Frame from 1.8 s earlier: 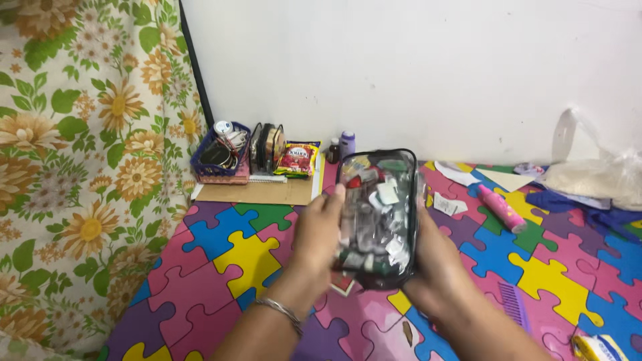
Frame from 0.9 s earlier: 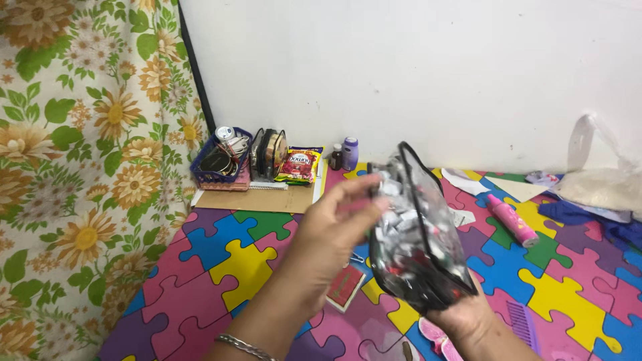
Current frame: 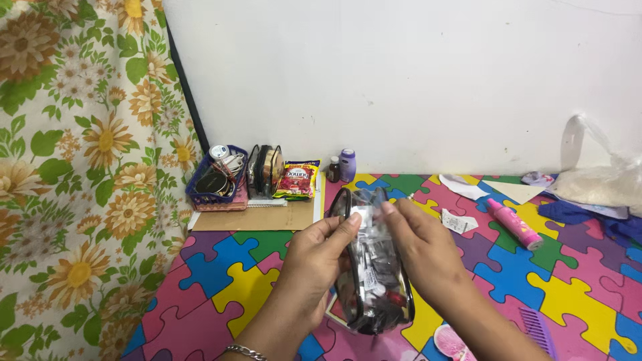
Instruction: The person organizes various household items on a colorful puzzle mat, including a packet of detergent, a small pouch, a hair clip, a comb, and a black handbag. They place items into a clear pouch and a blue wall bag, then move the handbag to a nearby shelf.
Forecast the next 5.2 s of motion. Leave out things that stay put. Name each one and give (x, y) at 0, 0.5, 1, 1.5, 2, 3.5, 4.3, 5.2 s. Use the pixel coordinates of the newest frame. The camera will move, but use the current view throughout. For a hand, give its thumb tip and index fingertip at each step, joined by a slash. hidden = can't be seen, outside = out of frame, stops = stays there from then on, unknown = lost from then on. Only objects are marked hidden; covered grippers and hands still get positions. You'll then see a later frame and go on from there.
clear pouch of medicine blister packs: (369, 259) (357, 249) (381, 207) (346, 207) (362, 213) (273, 286) (254, 250) (251, 254)
left hand: (355, 218)/(364, 224) (342, 188)/(339, 211) (354, 178)/(351, 204) (277, 195)/(307, 188) (265, 181)/(296, 168) (256, 284)/(246, 271) (252, 250)/(238, 243) (243, 247)/(233, 251)
right hand: (385, 208)/(387, 229) (379, 204)/(384, 226) (408, 194)/(412, 205) (416, 214)/(377, 215) (423, 210)/(432, 171) (306, 278)/(297, 266) (320, 184)/(323, 188) (327, 297)/(321, 298)

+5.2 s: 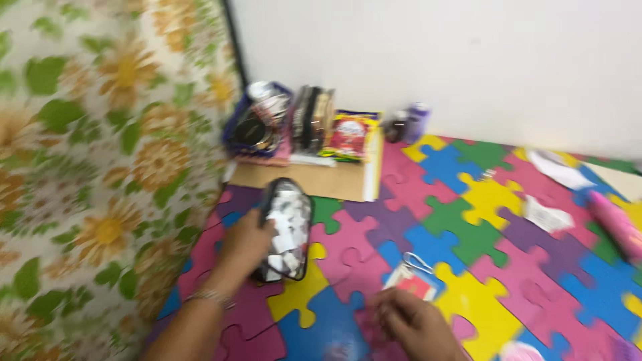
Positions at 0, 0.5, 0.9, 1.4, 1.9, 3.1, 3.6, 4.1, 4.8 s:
clear pouch of medicine blister packs: (285, 231) (439, 326) outside outside outside (286, 214) (286, 210) (298, 211) (295, 213)
bunch of Downy and detergent packets: (350, 136) (350, 136) (350, 136) (350, 136) (350, 136) (350, 136) (342, 118) (407, 193) (403, 187)
pink Cream Silk sachets: hidden hidden hidden hidden hidden hidden hidden (337, 122) (354, 122)
left hand: (276, 222)/(263, 223) (406, 305)/(410, 292) (425, 333)/(428, 323) outside/(431, 352) outside/(430, 358) (278, 212)/(282, 213) (278, 209)/(280, 210) (288, 210)/(292, 209) (286, 211)/(289, 211)
right hand: (380, 304)/(369, 300) (472, 294)/(419, 303) (509, 334)/(448, 347) outside (471, 336)/(429, 338) (363, 130)/(368, 138) (340, 124)/(348, 125) (414, 200)/(438, 208) (367, 135)/(382, 121)

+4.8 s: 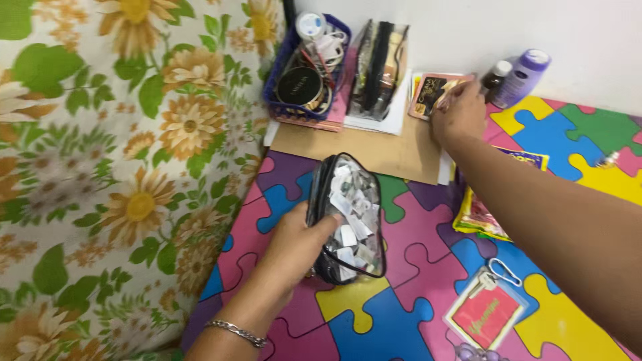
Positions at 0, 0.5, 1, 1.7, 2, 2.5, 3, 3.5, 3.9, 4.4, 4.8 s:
clear pouch of medicine blister packs: (347, 218) (357, 226) (376, 179) (426, 87) (418, 81) (441, 83) (472, 87) (474, 88) (474, 91) (480, 97) (480, 97)
clear pouch of beige cosmetics: (379, 70) (379, 70) (379, 70) (379, 70) (376, 70) (405, 68) (432, 81) (431, 85) stops
pink Cream Silk sachets: (437, 96) (421, 98) (550, 125) (573, 170) (573, 170) (573, 170) (573, 170) (573, 170) (573, 170) (566, 176) outside
left hand: (337, 217)/(338, 212) (347, 224)/(347, 222) (370, 179)/(369, 172) (435, 52)/(406, 39) (382, 59)/(350, 36) (431, 64)/(382, 51) (448, 88)/(412, 65) (432, 84)/(413, 58) (432, 88)/(394, 62) (470, 202)/(434, 184) (479, 199)/(444, 192)
right hand: (437, 108)/(461, 91) (415, 107)/(453, 96) (527, 134)/(543, 128) (402, 129)/(448, 93) (389, 120)/(444, 69) (408, 115)/(457, 73) (444, 125)/(484, 93) (450, 130)/(490, 98) (463, 127)/(501, 89) (571, 182)/(597, 194) (637, 170)/(629, 165)

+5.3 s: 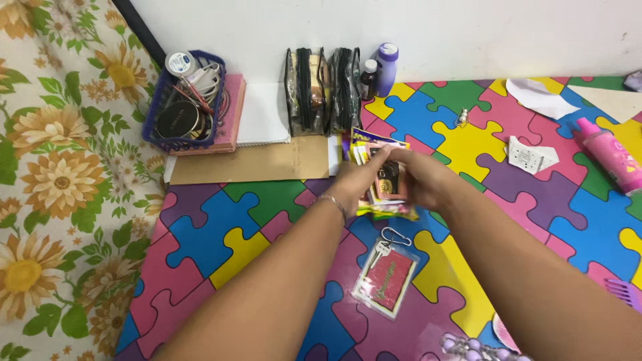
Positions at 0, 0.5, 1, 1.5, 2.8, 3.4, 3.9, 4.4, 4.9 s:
bunch of Downy and detergent packets: (379, 175) (258, 135) (232, 66) (246, 91) (244, 115) stops
pink Cream Silk sachets: (389, 172) (268, 133) (235, 51) (241, 85) (239, 91) stops
red name tag with key and carabiner: (385, 277) (385, 277) (385, 277) (385, 277) (385, 277) (380, 285) (269, 231) (231, 42) (240, 86)
pink butterfly-shaped hair clip: (505, 334) (505, 334) (505, 334) (505, 334) (505, 334) (509, 338) (493, 301) (538, 316) (529, 331)
left hand: (387, 149)/(372, 162) (258, 112)/(267, 113) (181, 40)/(182, 44) (195, 110)/(191, 100) (279, 277)/(287, 264) (394, 308)/(350, 250) (266, 227)/(264, 215) (222, 65)/(227, 62) (239, 222)/(226, 203)
right hand: (387, 151)/(381, 165) (270, 119)/(264, 117) (229, 45)/(236, 45) (229, 84)/(271, 53) (475, 286)/(467, 277) (497, 359)/(505, 310) (481, 306)/(470, 287) (534, 316)/(525, 306) (515, 334)/(524, 328)

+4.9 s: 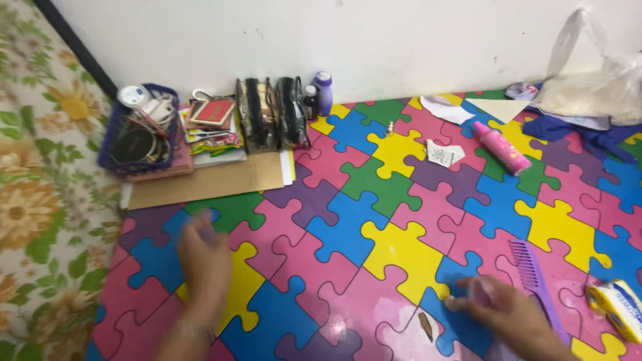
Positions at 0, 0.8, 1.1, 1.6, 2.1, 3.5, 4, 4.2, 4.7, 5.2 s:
pink butterfly-shaped hair clip: (478, 294) (445, 283) (410, 243) (348, 216) (174, 187) hidden (119, 102) (115, 118) stops
purple comb: (535, 284) (535, 284) (535, 284) (535, 284) (535, 284) (535, 284) (535, 284) (535, 284) (535, 284) (476, 254)
left hand: (219, 234)/(206, 218) (406, 262)/(425, 271) (393, 260)/(391, 264) (347, 240)/(343, 240) (170, 191)/(175, 215) (118, 102)/(120, 101) (121, 104)/(117, 108) (133, 117)/(126, 110) (301, 249)/(295, 223) (199, 312)/(198, 293)
right hand: (467, 298)/(474, 293) (451, 272)/(433, 277) (424, 241)/(411, 249) (362, 222)/(355, 212) (345, 218)/(330, 224) (275, 251)/(269, 256) (313, 248)/(307, 255) (331, 244)/(321, 249) (456, 257)/(452, 235) (479, 273)/(492, 255)

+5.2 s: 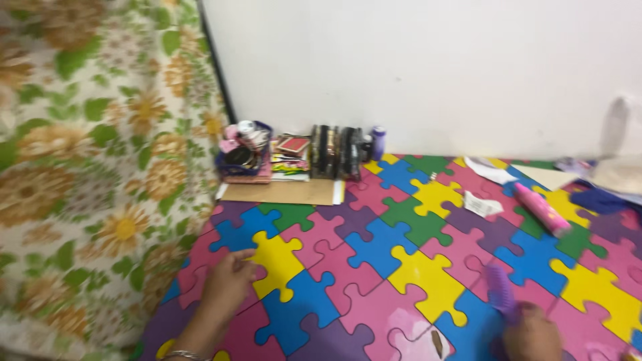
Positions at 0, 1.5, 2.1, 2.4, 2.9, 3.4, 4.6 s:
purple comb: (504, 299) (265, 129) (260, 144) stops
yellow, white and blue soap pack: outside outside outside (613, 347) (557, 313) (487, 288) (562, 324)
pink spray bottle: (542, 209) (542, 209) (542, 209) (542, 209) (542, 209) (542, 209) (435, 150)
left hand: (253, 262)/(255, 253) (264, 143)/(260, 138) (300, 158)/(299, 161) (362, 189)/(360, 187) (374, 235)/(376, 233) (407, 267)/(407, 272) (352, 221)/(348, 213)
right hand: (505, 319)/(521, 304) (305, 236)/(301, 242) (415, 251)/(408, 245) (609, 329)/(606, 317) (549, 325)/(576, 323) (481, 309)/(487, 264) (427, 166)/(435, 159)

